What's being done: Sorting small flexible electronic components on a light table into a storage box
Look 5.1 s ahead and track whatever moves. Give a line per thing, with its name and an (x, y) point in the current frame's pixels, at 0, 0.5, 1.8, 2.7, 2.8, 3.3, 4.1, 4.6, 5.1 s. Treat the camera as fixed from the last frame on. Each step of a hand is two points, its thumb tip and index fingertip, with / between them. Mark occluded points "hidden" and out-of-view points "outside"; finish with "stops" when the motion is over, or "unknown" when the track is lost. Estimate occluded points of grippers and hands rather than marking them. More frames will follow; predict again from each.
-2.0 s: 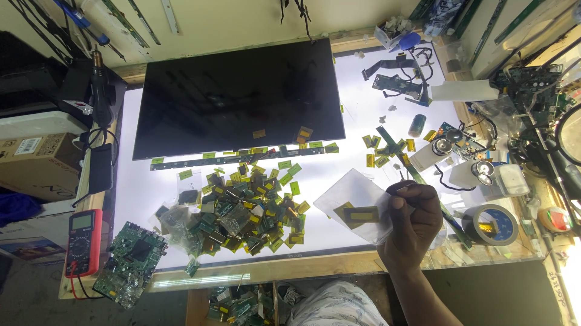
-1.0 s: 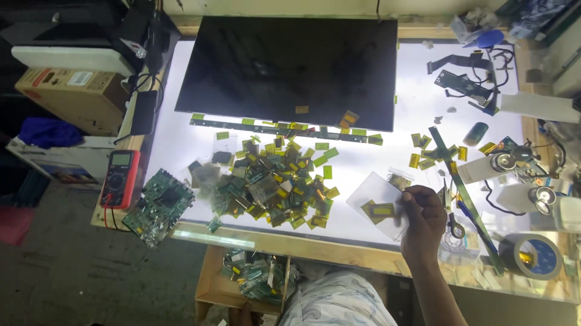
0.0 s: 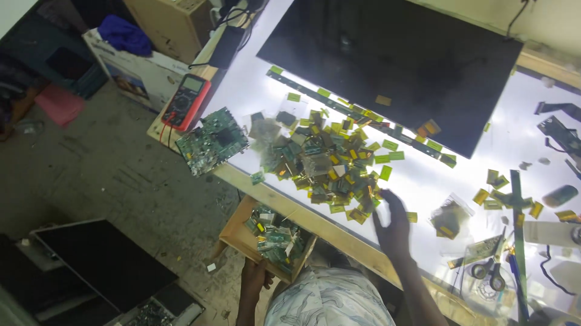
small clear bag with brown flex chips: (316, 164) (316, 164) (316, 164) (316, 164) (316, 164) (316, 164) (319, 205) (348, 212) (348, 215)
right hand: (376, 210)/(382, 192) (278, 242)/(278, 217) (265, 260)/(260, 230) (267, 252)/(263, 223) (265, 256)/(257, 233) (292, 227)/(299, 201) (323, 221)/(326, 211) (359, 217)/(365, 207) (362, 216)/(364, 217)

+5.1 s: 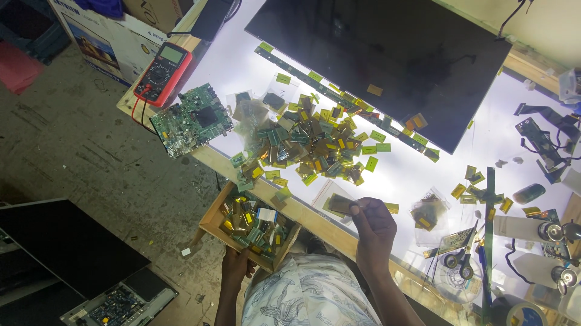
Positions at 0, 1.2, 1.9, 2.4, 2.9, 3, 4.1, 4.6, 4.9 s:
small clear bag with brown flex chips: (338, 204) (425, 213) (425, 213) (425, 213) (425, 213) (425, 213) hidden hidden hidden
clear bag with dark flex chips: hidden (246, 114) (246, 114) (246, 114) (245, 122) (244, 122) (427, 193) (427, 209) (428, 221)
right hand: (353, 206)/(356, 207) (274, 207)/(272, 182) (246, 229)/(242, 210) (220, 201)/(222, 170) (235, 170)/(235, 155) (236, 170)/(239, 149) (438, 195)/(445, 188) (408, 190)/(411, 179) (260, 174)/(254, 166)

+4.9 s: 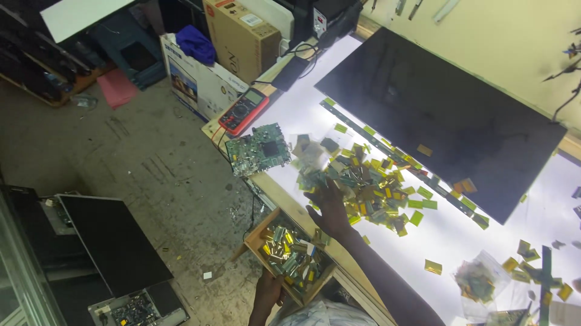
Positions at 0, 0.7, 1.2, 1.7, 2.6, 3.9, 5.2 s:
clear bag with green flex chips: (314, 174) (328, 174) (459, 240) (480, 276) (480, 276) hidden hidden
clear bag with pale green flex chips: hidden hidden hidden hidden (329, 170) (478, 280) (478, 280)
right hand: (311, 205)/(307, 196) (343, 191)/(340, 179) (478, 250)/(484, 251) (434, 251)/(442, 238) (335, 183)/(338, 165) (403, 252)/(415, 235) (297, 247)/(305, 220)

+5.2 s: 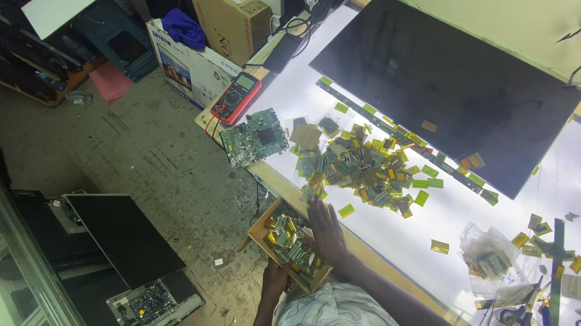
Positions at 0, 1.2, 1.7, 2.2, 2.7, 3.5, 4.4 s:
clear bag with blue writing: hidden hidden (308, 178) (362, 209) (301, 248) (314, 244) hidden
right hand: (301, 234)/(308, 207) (293, 206)/(299, 191) (324, 183)/(320, 173) (375, 196)/(379, 190) (301, 248)/(292, 234) (371, 201)/(390, 183) (304, 259)/(299, 229)

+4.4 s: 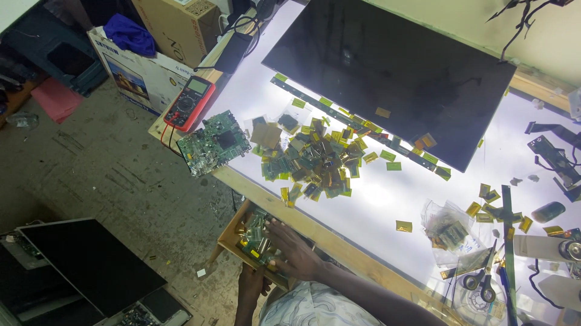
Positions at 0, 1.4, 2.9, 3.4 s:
large clear bag with yellow and green flex chips: hidden hidden (269, 167) (298, 175)
right hand: (271, 260)/(264, 231) (260, 201)/(261, 177) (268, 198)/(267, 182) (324, 176)/(327, 165)

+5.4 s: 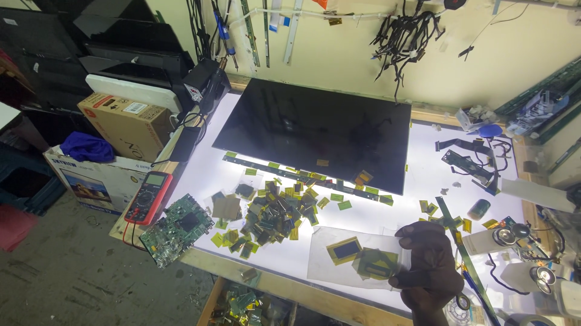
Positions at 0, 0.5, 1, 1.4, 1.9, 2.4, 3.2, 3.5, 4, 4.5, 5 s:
large clear bag with yellow and green flex chips: (356, 258) (353, 258) (261, 286) (251, 308) (250, 309) (244, 310) (249, 309) (252, 309) stops
small clear bag with dark green flex chip: hidden hidden hidden hidden hidden hidden hidden hidden (260, 232) (258, 244) (256, 255)
right hand: (383, 274)/(392, 278) (381, 268)/(387, 278) (287, 275)/(283, 288) (259, 267)/(249, 257) (271, 279)/(267, 274) (253, 309)/(235, 289) (213, 271)/(209, 244) outside/(215, 312) (266, 260)/(258, 240) (266, 258)/(265, 260) (270, 253)/(268, 257)

